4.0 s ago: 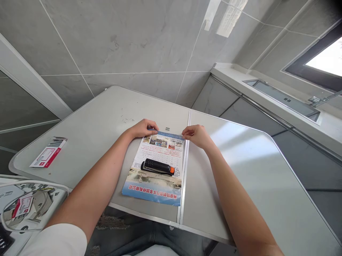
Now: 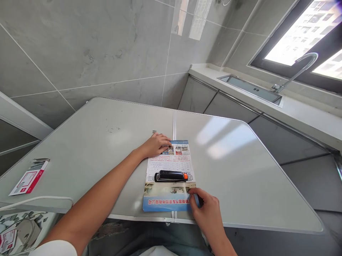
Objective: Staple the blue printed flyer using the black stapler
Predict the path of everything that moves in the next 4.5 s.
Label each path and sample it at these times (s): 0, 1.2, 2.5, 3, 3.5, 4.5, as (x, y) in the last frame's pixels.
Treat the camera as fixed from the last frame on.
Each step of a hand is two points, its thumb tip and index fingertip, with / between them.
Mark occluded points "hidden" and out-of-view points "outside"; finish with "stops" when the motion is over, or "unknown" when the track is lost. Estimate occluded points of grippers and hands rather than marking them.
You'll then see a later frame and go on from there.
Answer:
blue printed flyer: (170, 175) (178, 176) (185, 167) stops
black stapler with orange button: (172, 176) (172, 176) (198, 153) (194, 158) (192, 160) (197, 156)
left hand: (168, 147)/(172, 147) (154, 134)/(159, 134) (167, 169)/(174, 162) (168, 171)/(176, 162) (167, 178)/(175, 160) (175, 150)/(178, 148)
right hand: (191, 195)/(187, 195) (201, 198)/(198, 198) (200, 170)/(197, 170) (204, 170)/(202, 169) (203, 169)/(207, 174) (194, 165)/(190, 168)

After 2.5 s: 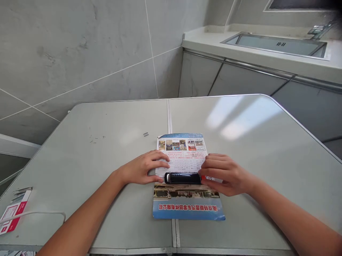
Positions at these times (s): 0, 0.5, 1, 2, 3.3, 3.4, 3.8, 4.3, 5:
black stapler with orange button: (185, 178) (186, 177) (185, 178) (194, 170) (187, 180) stops
small strip of silver staples: hidden hidden hidden hidden (166, 156) (169, 165) (172, 171) (209, 131) (208, 131)
left hand: (162, 181)/(170, 170) (164, 183)/(173, 169) (162, 194)/(170, 168) (165, 160)/(172, 152) (166, 156)/(169, 149) (169, 165)/(170, 152) (172, 177)/(168, 166) (149, 142)/(150, 131) (146, 144)/(151, 145)
right hand: (204, 182)/(200, 180) (209, 181)/(208, 176) (209, 178)/(216, 184) (194, 174)/(189, 181) (184, 194)/(179, 174) (184, 201)/(174, 175) (184, 194)/(171, 176) (213, 139)/(209, 130) (202, 168)/(193, 163)

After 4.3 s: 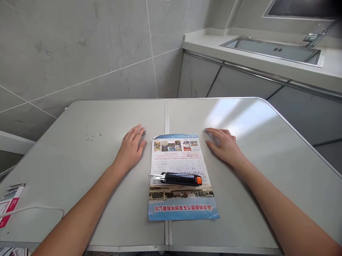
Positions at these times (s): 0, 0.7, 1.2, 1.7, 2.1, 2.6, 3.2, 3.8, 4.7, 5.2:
black stapler with orange button: (182, 179) (182, 179) (186, 170) (187, 169) (186, 169) (192, 167) (188, 190) (219, 143) (217, 162) (213, 156)
left hand: (146, 141)/(147, 130) (143, 142)/(148, 143) (152, 148)/(156, 148) (161, 166)/(166, 169) (161, 168)/(170, 170) (158, 169)/(168, 173) (173, 182)/(176, 183) (172, 179)/(179, 159) (171, 177)/(176, 162) (172, 179)/(176, 165)
right hand: (209, 139)/(206, 130) (197, 167)/(188, 162) (188, 175)/(179, 163) (188, 172)/(180, 162) (188, 172)/(180, 163) (191, 171)/(185, 161) (189, 192)/(178, 182) (216, 146)/(214, 138) (212, 167)/(207, 165) (209, 160)/(203, 158)

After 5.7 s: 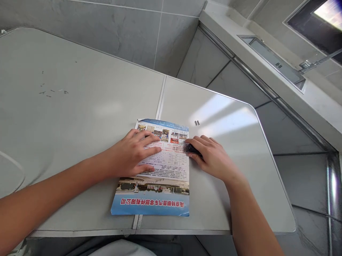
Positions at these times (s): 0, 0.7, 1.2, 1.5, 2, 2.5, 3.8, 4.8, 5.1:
blue printed flyer: (156, 167) (156, 167) (156, 167) (159, 167) (193, 172) (192, 176) (192, 176) (189, 178) (181, 176)
black stapler with orange button: (196, 150) (198, 149) (210, 136) (167, 155) (200, 163) hidden (198, 165) (200, 166) (192, 163)
left hand: (152, 165)/(160, 152) (151, 165)/(159, 151) (154, 151)/(159, 139) (137, 127)/(142, 125) (129, 126)/(134, 124) (132, 123)/(135, 123) (132, 123)/(134, 122) (191, 122)/(191, 126) (148, 104)/(151, 107)
right hand: (189, 151)/(186, 146) (192, 154)/(192, 148) (205, 135)/(213, 140) (166, 164)/(171, 162) (200, 172)/(202, 168) unknown

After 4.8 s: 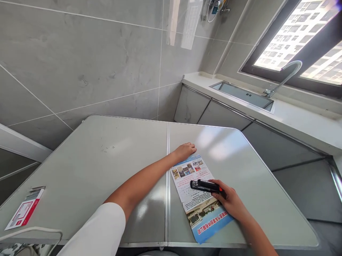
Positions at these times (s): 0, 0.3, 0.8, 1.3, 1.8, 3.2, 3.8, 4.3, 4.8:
blue printed flyer: (200, 198) (193, 196) (165, 189) (134, 198) (130, 194) (130, 194) (130, 194) (139, 194) (151, 191)
black stapler with orange button: (207, 187) (200, 185) (173, 182) (139, 191) stops
left hand: (192, 151)/(193, 154) (161, 144)/(163, 146) (149, 155)/(152, 152) (135, 159)/(140, 156) (131, 160)/(136, 156) (129, 157)/(133, 159) (128, 157)/(131, 159) (135, 159)/(139, 159) (146, 157)/(150, 158)
right hand: (211, 191)/(207, 182) (206, 187)/(200, 179) (178, 187)/(174, 178) (144, 200)/(139, 191) (142, 198)/(137, 189) (173, 169)/(177, 175) (155, 196)/(154, 198) (161, 200)/(156, 200) (171, 212)/(164, 216)

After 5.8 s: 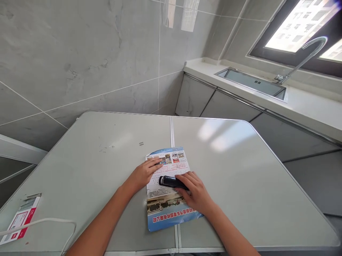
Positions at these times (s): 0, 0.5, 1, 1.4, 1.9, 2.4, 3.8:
black stapler with orange button: (175, 183) (173, 184) (173, 185) (172, 185) (168, 182) (173, 179) (158, 195)
left hand: (154, 170)/(164, 166) (150, 170)/(166, 166) (155, 164)/(162, 159) (156, 167)/(163, 160) (149, 156)/(160, 159) (150, 159)/(155, 160) (148, 185)/(159, 166)
right hand: (178, 187)/(174, 178) (184, 190)/(182, 187) (187, 188)/(188, 192) (173, 189)/(170, 178) (175, 192)/(161, 188) (180, 189)/(168, 185) (167, 181)/(152, 181)

